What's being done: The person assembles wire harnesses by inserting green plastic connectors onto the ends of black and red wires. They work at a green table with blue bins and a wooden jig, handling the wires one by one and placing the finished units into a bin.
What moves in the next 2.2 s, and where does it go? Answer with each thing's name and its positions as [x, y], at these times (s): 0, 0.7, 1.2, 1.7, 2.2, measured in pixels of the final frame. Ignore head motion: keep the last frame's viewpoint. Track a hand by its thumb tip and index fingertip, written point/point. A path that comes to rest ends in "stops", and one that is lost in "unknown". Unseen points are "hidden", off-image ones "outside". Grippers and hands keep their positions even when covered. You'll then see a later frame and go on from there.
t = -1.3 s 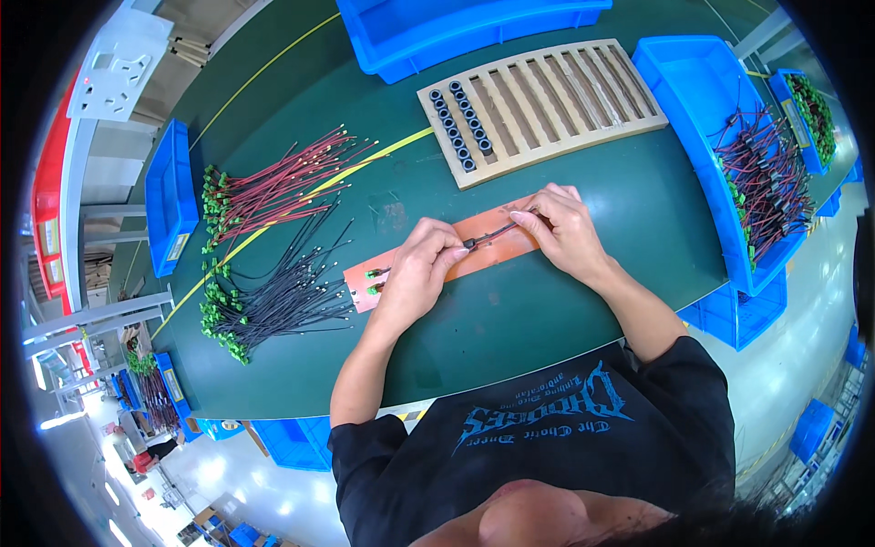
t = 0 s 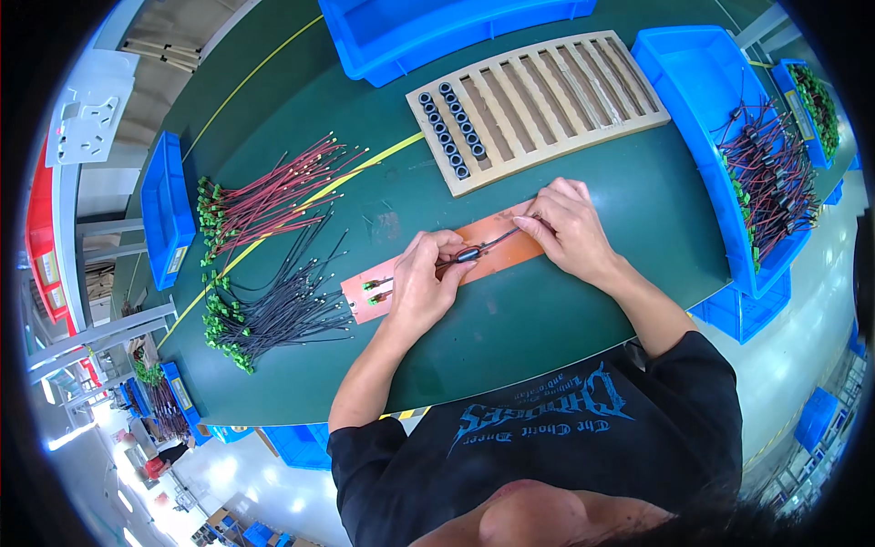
red and black wire harness with black sleeve and green connectors: [466, 254] [471, 253] [459, 251] [444, 249] [427, 253]
left hand: [470, 262]/[457, 242] [519, 234]/[506, 242] [523, 232]/[515, 237] [456, 262]/[455, 243] [436, 253]/[446, 237]
right hand: [521, 222]/[536, 222] [527, 218]/[540, 219] [532, 218]/[543, 221] [503, 190]/[504, 197] [410, 151]/[404, 178]

